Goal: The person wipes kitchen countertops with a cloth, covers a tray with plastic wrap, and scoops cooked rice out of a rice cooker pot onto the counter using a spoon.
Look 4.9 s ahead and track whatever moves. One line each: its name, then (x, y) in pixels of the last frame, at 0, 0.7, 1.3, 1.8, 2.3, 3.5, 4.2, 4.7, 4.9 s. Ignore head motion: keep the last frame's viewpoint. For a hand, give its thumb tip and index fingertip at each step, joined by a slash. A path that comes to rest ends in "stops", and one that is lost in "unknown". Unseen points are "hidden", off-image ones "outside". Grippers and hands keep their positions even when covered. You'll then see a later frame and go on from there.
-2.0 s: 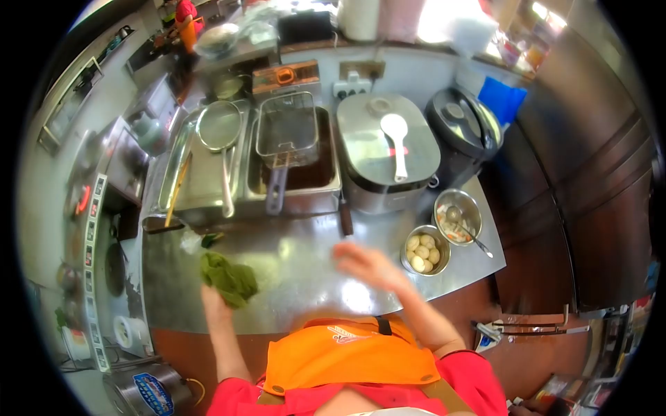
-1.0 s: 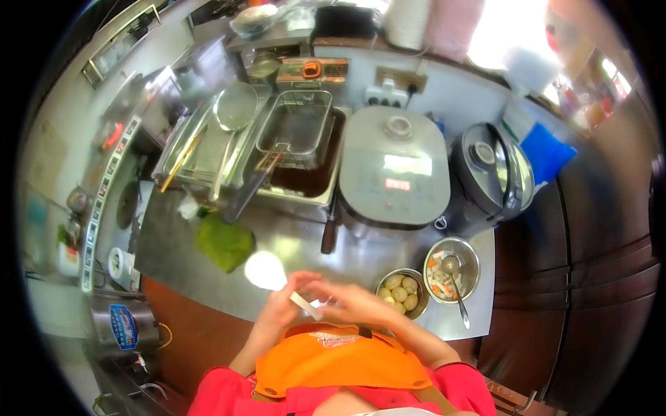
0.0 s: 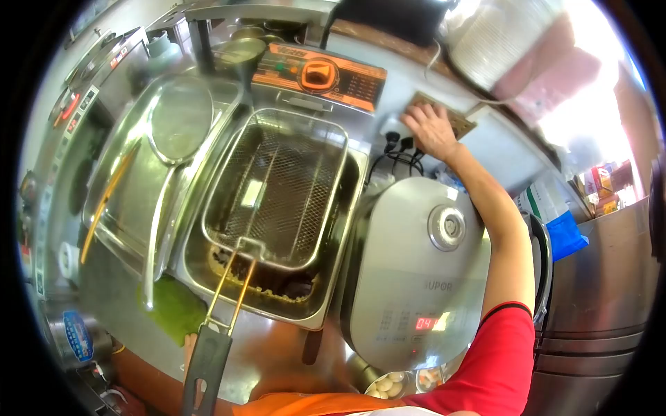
rice cooker lid: (418, 272) (418, 272) (418, 272) (434, 276) (492, 161) stops
black inner rice pot: hidden hidden hidden hidden (427, 312) outside (83, 294) stops
left hand: (213, 348)/(207, 338) (211, 348)/(205, 340) (211, 349)/(203, 333) (248, 392)/(240, 378) (333, 391)/(330, 368) unknown
right hand: (420, 132)/(405, 118) (434, 137)/(417, 116) (407, 399)/(406, 382) (403, 385)/(398, 368) (459, 362)/(462, 345) outside (99, 309)/(100, 289) (210, 385)/(212, 375) (202, 389)/(201, 379)

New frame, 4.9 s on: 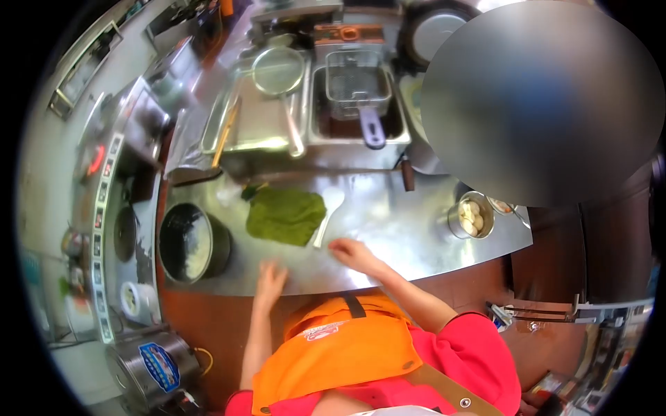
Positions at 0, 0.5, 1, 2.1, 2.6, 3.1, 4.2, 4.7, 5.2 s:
green cloth: (285, 215) (281, 210) (434, 207) (458, 87) (477, 137) (373, 247) (163, 319) (152, 245) (166, 230)
white rice paddle: (329, 210) (329, 210) (329, 210) (329, 210) (329, 210) (329, 210) (328, 215) (337, 212) (234, 224)
left hand: (284, 273)/(277, 259) (266, 216)/(269, 210) (422, 250)/(428, 235) (367, 227)/(368, 221) (373, 238)/(372, 232) (350, 256)/(348, 248) (159, 314)/(164, 307) (147, 240)/(151, 238) (166, 237)/(162, 231)
right hand: (336, 253)/(332, 247) (382, 264)/(375, 256) (459, 200)/(447, 184) (465, 98)/(458, 86) (483, 152)/(476, 133) (383, 242)/(371, 232) (314, 263)/(321, 251) (322, 246)/(326, 235) (219, 266)/(217, 257)

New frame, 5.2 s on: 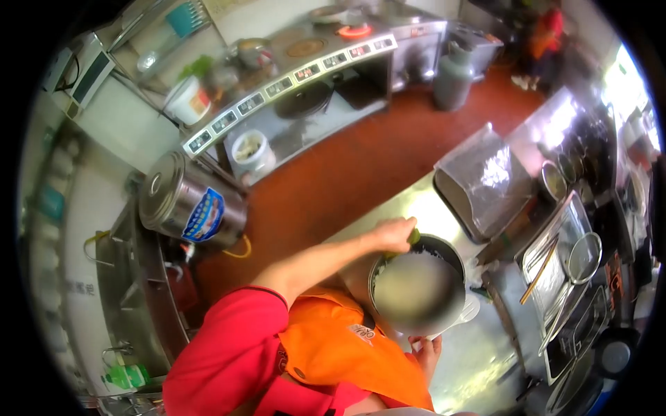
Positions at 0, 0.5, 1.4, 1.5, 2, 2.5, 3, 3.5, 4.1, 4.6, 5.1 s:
green cloth: (413, 238) (339, 163) (369, 39) (383, 30) (454, 17) (511, 30) (534, 33) (561, 47) (592, 74) hidden hidden
white rice paddle: (461, 315) (414, 269) (404, 116) (420, 106) (473, 78) (521, 76) (541, 68) (562, 78) (585, 98) (601, 123) (612, 142)
black inner rice pot: (417, 285) (348, 204) (378, 54) (394, 45) (456, 27) (513, 38) (536, 39) (562, 51) (589, 76) (614, 110) (630, 145)
left hand: (406, 243)/(407, 229) (333, 168)/(338, 157) (365, 41)/(368, 36) (380, 33)/(383, 27) (452, 19)/(455, 15) (508, 30)/(511, 28) (532, 33)/(534, 32) (559, 47)/(561, 46) (591, 73)/(593, 74) (617, 107)/(619, 109) (634, 144)/(636, 145)
right hand: (423, 338)/(429, 329) (358, 272)/(369, 264) (377, 104)/(384, 100) (395, 92)/(401, 88) (454, 59)/(458, 60) (510, 59)/(511, 62) (534, 56)/(534, 56) (558, 66)/(558, 69) (584, 88)/(583, 90) (600, 113)/(600, 115) (614, 135)/(614, 137)

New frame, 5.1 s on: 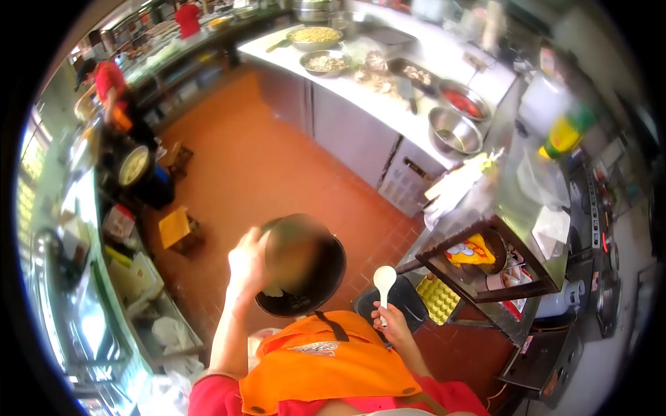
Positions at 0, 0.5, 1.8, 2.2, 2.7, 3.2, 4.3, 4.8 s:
green cloth: hidden hidden (353, 48) (358, 43) (362, 45) stops
white rice paddle: (384, 287) (376, 184) (368, 64) (356, 59) (357, 58) (376, 58) (359, 65) (366, 70)
black inner rice pot: (297, 266) (320, 136) (363, 55) (367, 51) stops
left hand: (273, 258)/(272, 240) (308, 124)/(313, 114) (351, 49)/(353, 46) (356, 45)/(359, 41) (358, 46)/(361, 42) stops
right hand: (381, 307)/(375, 304) (374, 200)/(366, 200) (370, 69)/(368, 71) (366, 61)/(364, 62) (362, 59)/(361, 61) (386, 60)/(385, 59) (367, 68)/(366, 70) (369, 73)/(371, 77)

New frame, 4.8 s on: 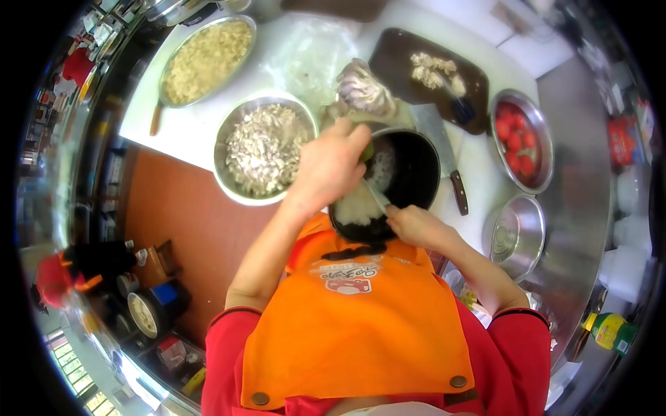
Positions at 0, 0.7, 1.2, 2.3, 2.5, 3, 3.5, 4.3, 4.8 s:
green cloth: (366, 152) (371, 154) (375, 157) (362, 148) (354, 146) (340, 145) (363, 143) (391, 118) (229, 16)
white rice paddle: (377, 196) (399, 154) (402, 171) (377, 196) (405, 155) (389, 168) (394, 143) (413, 173) (409, 8)
black inner rice pot: (385, 185) (387, 188) (390, 189) (391, 183) (388, 182) (383, 182) (399, 184) (412, 153) (284, 36)
left hand: (357, 161)/(359, 139) (360, 162)/(364, 141) (365, 163)/(370, 143) (356, 159)/(358, 135) (349, 158)/(350, 132) (339, 157)/(337, 137) (360, 155)/(365, 132) (379, 131)/(388, 103) (228, 30)/(228, 7)
right hand: (393, 221)/(395, 217) (420, 195)/(418, 182) (421, 199)/(425, 196) (406, 213)/(406, 206) (416, 197)/(414, 184) (414, 200)/(404, 187) (414, 174)/(411, 173) (460, 203)/(448, 194) (392, 20)/(390, 23)

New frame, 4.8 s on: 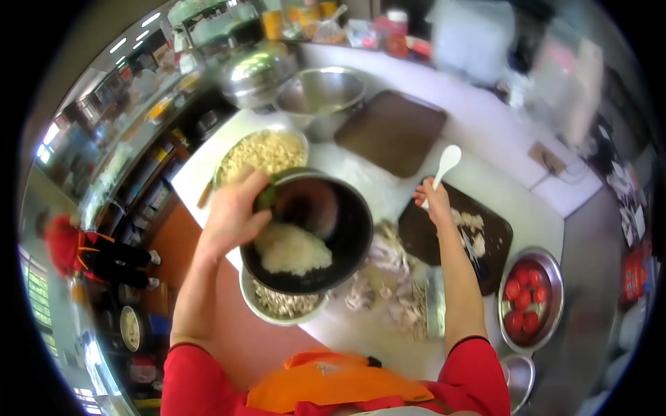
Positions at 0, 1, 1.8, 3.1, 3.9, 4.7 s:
green cloth: (265, 196) (328, 85) hidden (312, 100) (314, 104) hidden
white rice paddle: (444, 168) (465, 165) (350, 218) (360, 138) (354, 150) (343, 162)
black inner rice pot: (307, 231) (343, 111) (336, 123) (340, 117) (343, 121) (342, 126)
brown plastic tray: (391, 132) (446, 178) (430, 171) stops
clear plastic container of rice: hidden (383, 129) (369, 167) (370, 184) stops
left hand: (263, 209)/(265, 187) (323, 90)/(325, 78) (320, 99)/(324, 87) (348, 106)/(353, 102) (352, 108)/(360, 104) (341, 104)/(350, 95)
right hand: (426, 182)/(425, 182) (464, 190)/(465, 182) (371, 225)/(369, 216) (384, 148)/(378, 139) (376, 160)/(373, 154) (370, 170)/(365, 164)

